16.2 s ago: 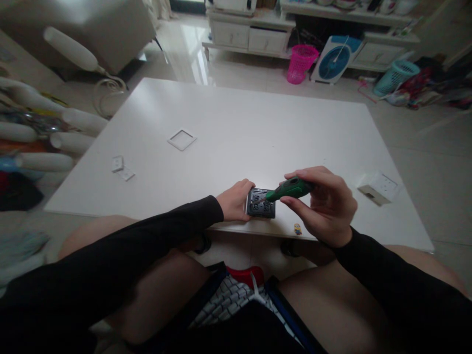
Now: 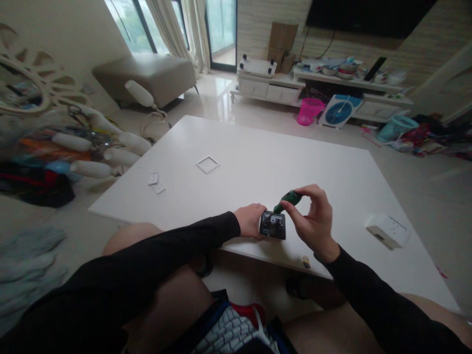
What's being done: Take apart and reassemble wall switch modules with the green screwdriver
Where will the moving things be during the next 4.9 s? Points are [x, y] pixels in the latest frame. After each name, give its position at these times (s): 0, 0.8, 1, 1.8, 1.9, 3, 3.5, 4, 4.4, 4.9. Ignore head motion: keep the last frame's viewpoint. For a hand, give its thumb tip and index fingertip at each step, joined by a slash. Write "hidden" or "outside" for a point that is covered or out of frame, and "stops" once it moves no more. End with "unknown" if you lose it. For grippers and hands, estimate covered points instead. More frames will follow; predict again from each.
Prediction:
green screwdriver: [286, 202] [319, 184] [314, 186] [299, 192] [299, 192] [305, 195] stops
black wall switch module: [272, 225] [262, 204] [262, 204] [262, 204] [262, 204] [262, 204] [262, 206] [263, 214] [264, 216] [265, 217]
white switch rocker: [153, 179] [153, 179] [156, 176] [166, 166] [178, 158] [272, 209] [293, 206] [276, 213] [273, 217] [274, 219]
left hand: [267, 239]/[267, 218] [230, 183]/[226, 168] [188, 169]/[176, 161] [166, 174]/[168, 167] [182, 163]/[182, 157] [265, 218]/[266, 200] [261, 220]/[261, 194] [261, 229]/[263, 208] [260, 233]/[264, 210] [260, 235]/[265, 211]
right hand: [285, 200]/[295, 191] [322, 186]/[334, 189] [317, 191]/[327, 195] [301, 203]/[304, 201] [300, 203]/[303, 200] [263, 222]/[268, 214] [279, 209]/[282, 200] [272, 223]/[270, 207] [270, 229]/[266, 214] [266, 229]/[267, 215]

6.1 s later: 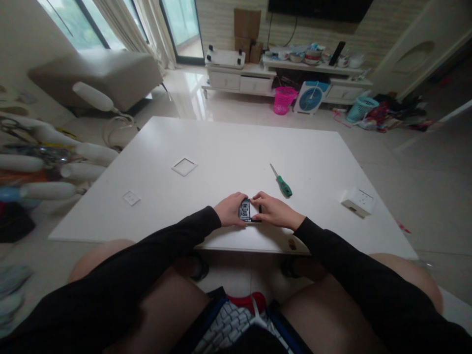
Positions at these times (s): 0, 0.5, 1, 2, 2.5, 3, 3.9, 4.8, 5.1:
white switch rocker: [131, 198] [131, 198] [131, 198] [131, 198] hidden hidden [246, 209] stops
left hand: [247, 227]/[249, 204] [247, 227]/[249, 203] [247, 227]/[249, 203] [247, 227]/[249, 203] [186, 186]/[184, 169] unknown

